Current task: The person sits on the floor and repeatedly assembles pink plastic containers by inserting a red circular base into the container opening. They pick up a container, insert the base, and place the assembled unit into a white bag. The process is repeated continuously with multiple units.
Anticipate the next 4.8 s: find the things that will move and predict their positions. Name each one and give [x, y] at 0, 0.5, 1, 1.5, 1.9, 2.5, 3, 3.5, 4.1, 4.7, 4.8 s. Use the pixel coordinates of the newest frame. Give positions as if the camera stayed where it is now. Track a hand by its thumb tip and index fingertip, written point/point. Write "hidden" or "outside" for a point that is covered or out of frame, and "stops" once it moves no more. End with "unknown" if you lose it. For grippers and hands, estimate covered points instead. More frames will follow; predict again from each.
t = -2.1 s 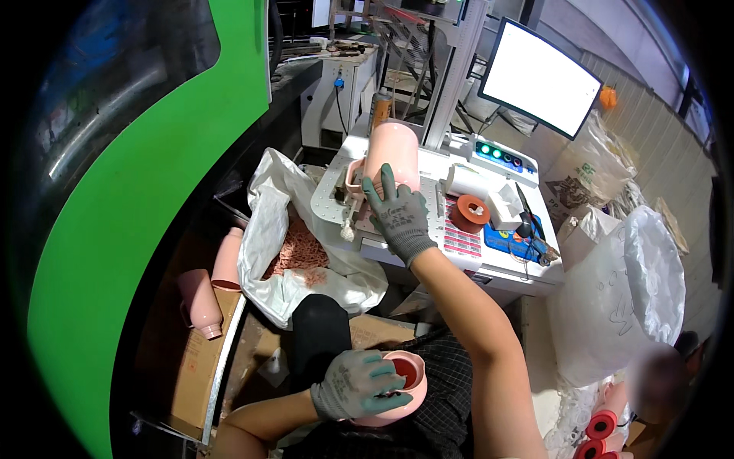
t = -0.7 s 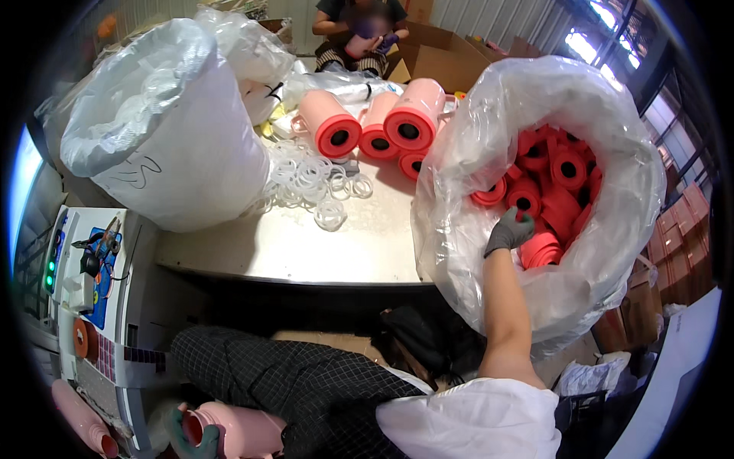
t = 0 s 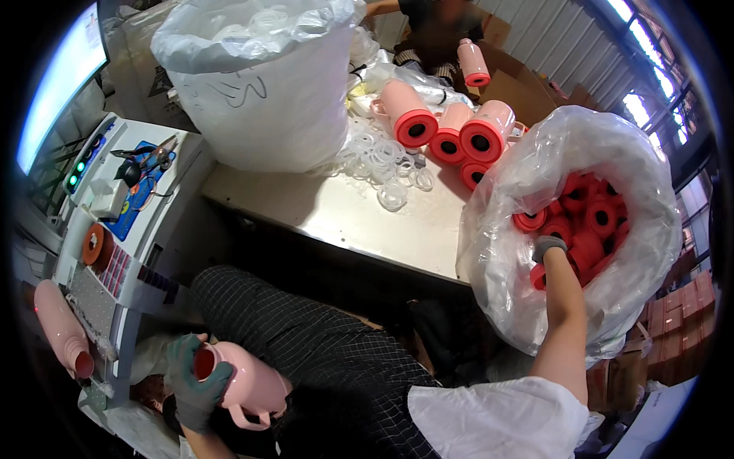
pink jug shell with handle: [244, 382] [246, 388] [209, 370] [208, 378] [205, 378] [245, 370] [271, 334] [375, 79] hidden hidden hidden
red circular base: hidden [556, 227] [309, 222] [236, 310] [240, 308] [305, 305] [282, 260] [392, 118] hidden hidden hidden
left hand: [223, 372]/[198, 341] [221, 380]/[198, 350] [160, 413]/[154, 398] [213, 398]/[207, 388] [195, 412]/[200, 402] [185, 409]/[185, 402] [312, 403]/[264, 384] [292, 372]/[251, 352] [212, 449]/[208, 453] [195, 458]/[200, 458] outside
right hand: [533, 258]/[540, 251] [532, 258]/[543, 239] [321, 205]/[314, 202] [253, 350]/[224, 313] [255, 340]/[230, 303] [238, 243]/[190, 238] [314, 254]/[296, 267] [417, 154]/[391, 153] [259, 349]/[253, 348] [266, 362]/[263, 365] [266, 363]/[263, 366]

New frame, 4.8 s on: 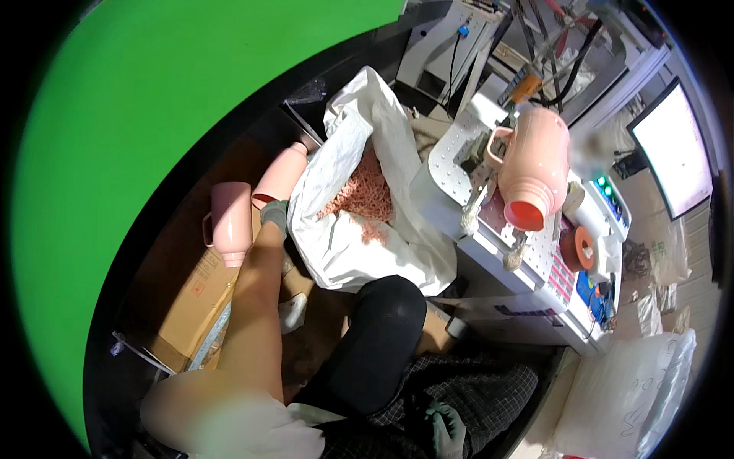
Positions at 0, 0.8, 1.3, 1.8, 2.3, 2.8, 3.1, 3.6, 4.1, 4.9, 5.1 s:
pink jug shell with handle: [280, 176] [257, 199] outside outside outside outside outside outside [527, 438] [492, 453] outside
left hand: [285, 200]/[283, 204] [254, 212]/[256, 213] [386, 324]/[387, 321] [498, 364]/[507, 352] [505, 367]/[536, 360] [508, 382]/[527, 366] [528, 380]/[550, 368] [541, 363]/[568, 349] [471, 440]/[523, 382] outside/[503, 435] outside/[494, 434]
right hand: [437, 413]/[434, 408] [423, 407]/[420, 399] [488, 403]/[495, 388] [484, 408]/[488, 389] [478, 412]/[482, 395] [467, 415]/[479, 393] [461, 421]/[471, 403] [460, 423]/[468, 407] [477, 369]/[474, 361] outside/[471, 451] outside/[473, 455]

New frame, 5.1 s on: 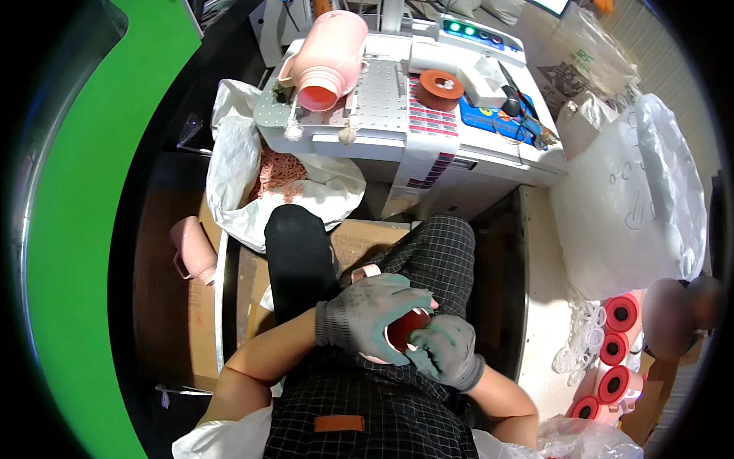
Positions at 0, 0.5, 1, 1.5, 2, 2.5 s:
pink jug shell with handle: [388, 321] [362, 330] [404, 311] [397, 304] [393, 297] [388, 309]
translucent white ring: hidden hidden hidden hidden [598, 308] [413, 263]
left hand: [405, 356]/[435, 301] [379, 362]/[393, 314] [384, 313]/[408, 261] [386, 293]/[403, 239] [401, 302]/[405, 232] [400, 310]/[396, 290]
right hand: [418, 343]/[423, 333] [374, 232]/[396, 192] [534, 329]/[535, 326] [582, 346]/[587, 343] [588, 313]/[586, 309] [398, 319]/[406, 284]

